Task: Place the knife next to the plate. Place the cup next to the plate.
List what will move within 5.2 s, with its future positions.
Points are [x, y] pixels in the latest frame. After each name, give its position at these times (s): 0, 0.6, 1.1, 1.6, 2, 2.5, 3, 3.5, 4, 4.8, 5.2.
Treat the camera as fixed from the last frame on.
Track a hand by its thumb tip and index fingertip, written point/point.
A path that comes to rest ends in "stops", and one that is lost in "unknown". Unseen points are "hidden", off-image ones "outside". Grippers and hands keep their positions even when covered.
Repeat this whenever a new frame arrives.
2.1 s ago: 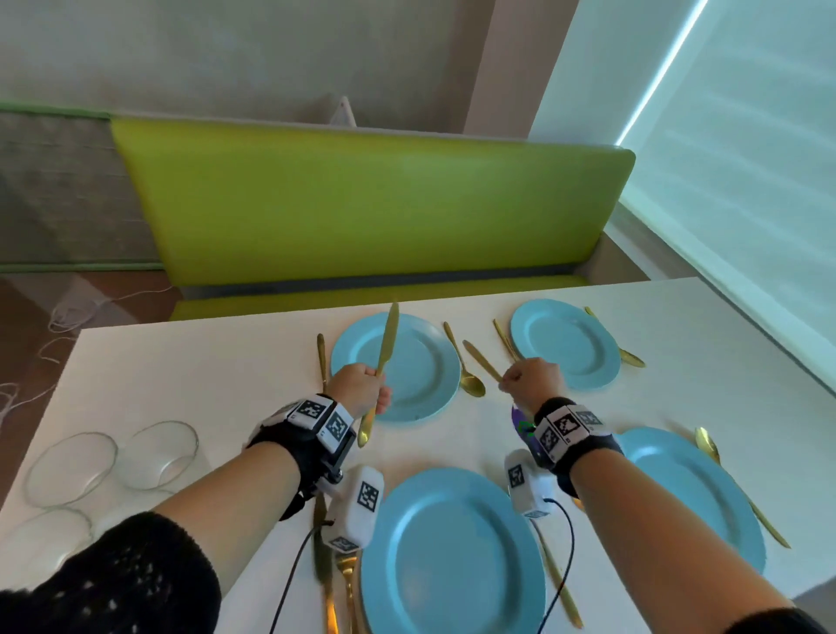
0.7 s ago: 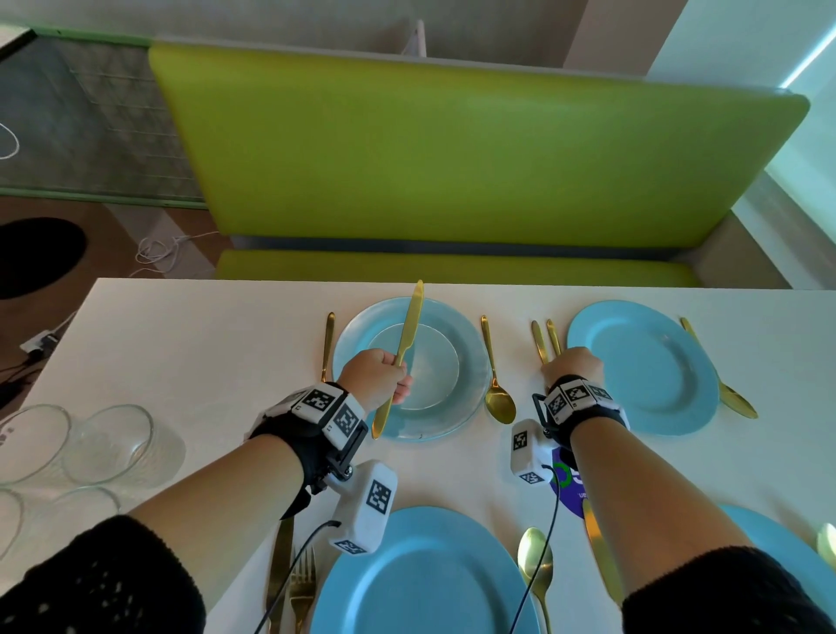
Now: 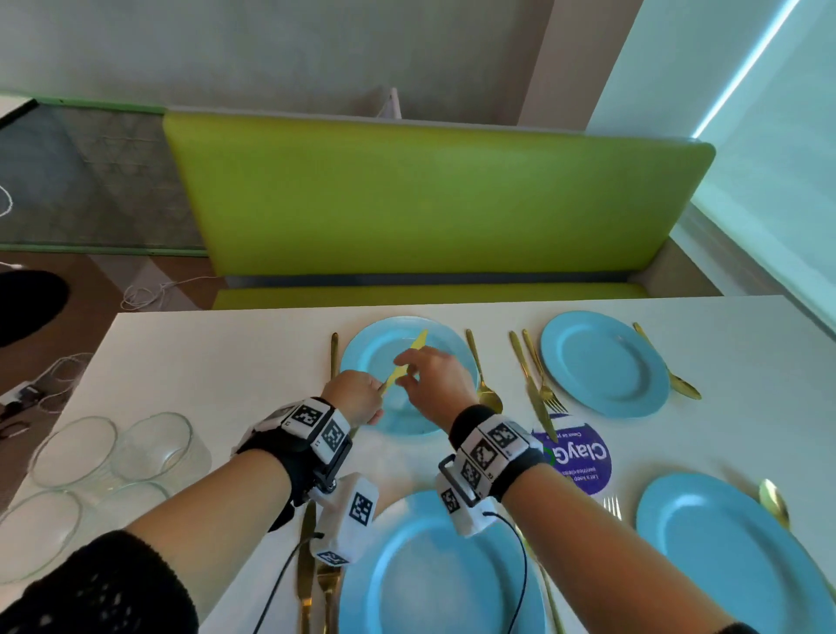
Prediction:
gold knife: [400, 367] [263, 472] [298, 392] [307, 363] [308, 360] [314, 356] [316, 393] stops
clear drinking glass: [37, 536] [37, 536] [37, 536] [37, 536] [37, 536] [37, 536] [37, 536] [37, 536] [37, 536] [44, 547] [143, 538]
clear drinking glass: [128, 507] [128, 507] [128, 507] [128, 507] [128, 507] [128, 507] [128, 507] [128, 507] [128, 507] [138, 531] [293, 538]
left hand: [371, 395]/[383, 400] [246, 488]/[259, 413] [224, 357]/[230, 341] [220, 338]/[214, 334] [226, 335]/[223, 332] [225, 337]/[222, 335] [224, 366]/[228, 363] [149, 592]/[148, 588] outside [62, 593]/[64, 507] [154, 598]/[170, 487]
right hand: [401, 375]/[395, 360] [261, 472]/[260, 466] [299, 397]/[300, 401] [307, 378]/[316, 381] [309, 368]/[316, 374] [325, 367]/[326, 372] [311, 387]/[319, 393] [250, 574]/[260, 573] [113, 627]/[200, 565] [109, 567]/[189, 511] [258, 556]/[338, 524]

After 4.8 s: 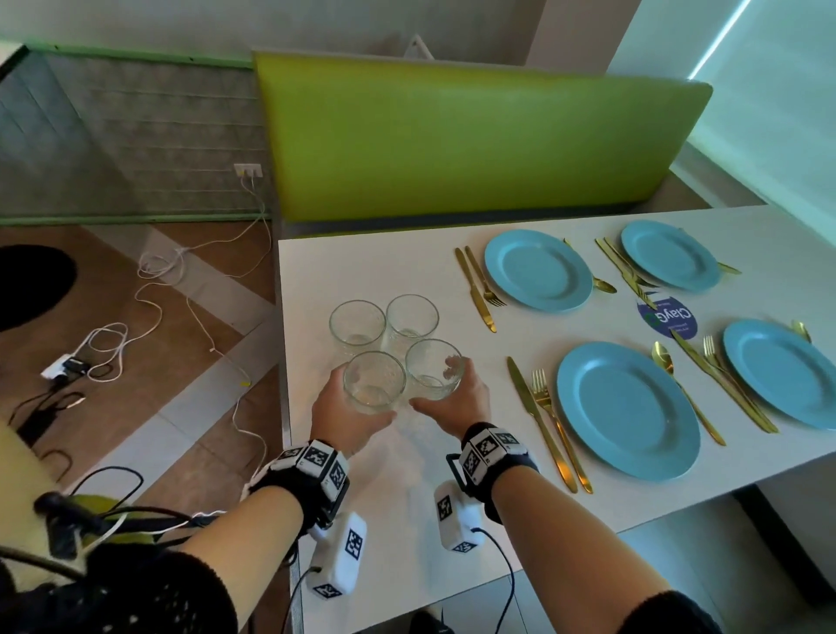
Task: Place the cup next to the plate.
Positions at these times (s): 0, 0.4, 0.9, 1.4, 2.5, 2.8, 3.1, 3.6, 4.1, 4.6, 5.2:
clear drinking glass: [374, 384] [479, 352] [655, 282] [706, 272] [697, 298] [701, 302] stops
clear drinking glass: [432, 370] [574, 344] [763, 309] [799, 292] [775, 293] stops
clear drinking glass: [358, 328] [358, 328] [358, 328] [358, 328] [358, 328] [358, 328] [358, 328] [358, 328] [358, 328] [354, 335] [412, 302]
clear drinking glass: [411, 322] [411, 322] [411, 322] [411, 322] [411, 322] [411, 322] [411, 322] [411, 322] [411, 322] [411, 326] [498, 294]
left hand: [395, 413]/[358, 366] [501, 386]/[465, 330] [676, 305]/[633, 265] [730, 289]/[687, 260] [716, 317]/[685, 285] [718, 323]/[685, 286] [703, 307]/[670, 283] [592, 343]/[588, 339] [427, 339]/[354, 280] [382, 361]/[332, 314] [438, 326]/[400, 287]
right hand: [411, 399]/[445, 363] [544, 363]/[584, 342] [732, 315]/[768, 316] [772, 292]/[808, 304] [754, 299]/[798, 300] [768, 308]/[814, 306] [791, 304]/[812, 299] [653, 333]/[651, 325] [445, 358]/[467, 320] [401, 353]/[428, 313] [482, 314]/[509, 288]

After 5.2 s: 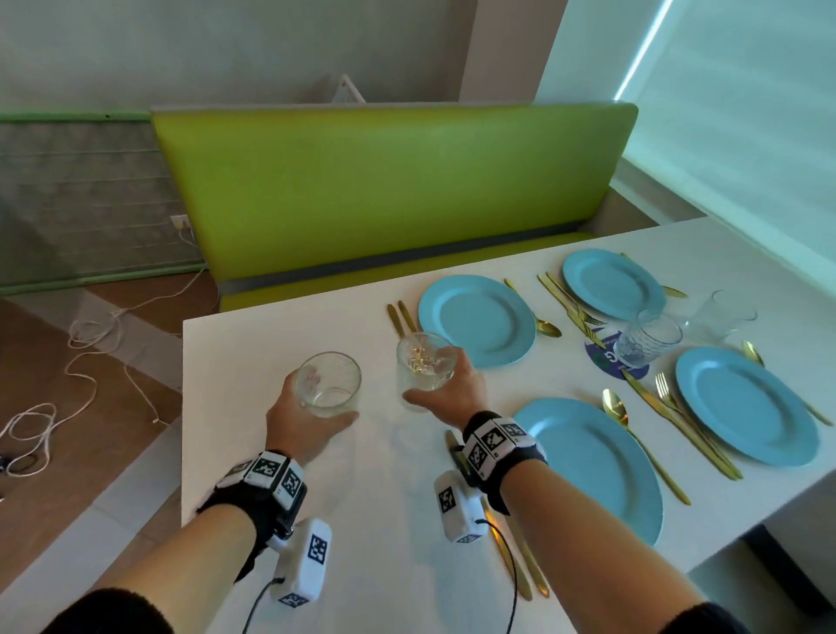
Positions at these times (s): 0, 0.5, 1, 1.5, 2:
clear drinking glass: [328, 386] [471, 354] [501, 360] [509, 374] [497, 383]
clear drinking glass: [426, 365] [583, 342] [594, 349] stops
left hand: [357, 414]/[313, 370] [496, 383]/[454, 336] [525, 389]/[483, 342] [529, 403]/[491, 356] [517, 412]/[482, 366]
right hand: [406, 394]/[437, 356] [559, 355]/[600, 341] [570, 365]/[613, 352] [573, 379]/[616, 358] [579, 388]/[624, 357]

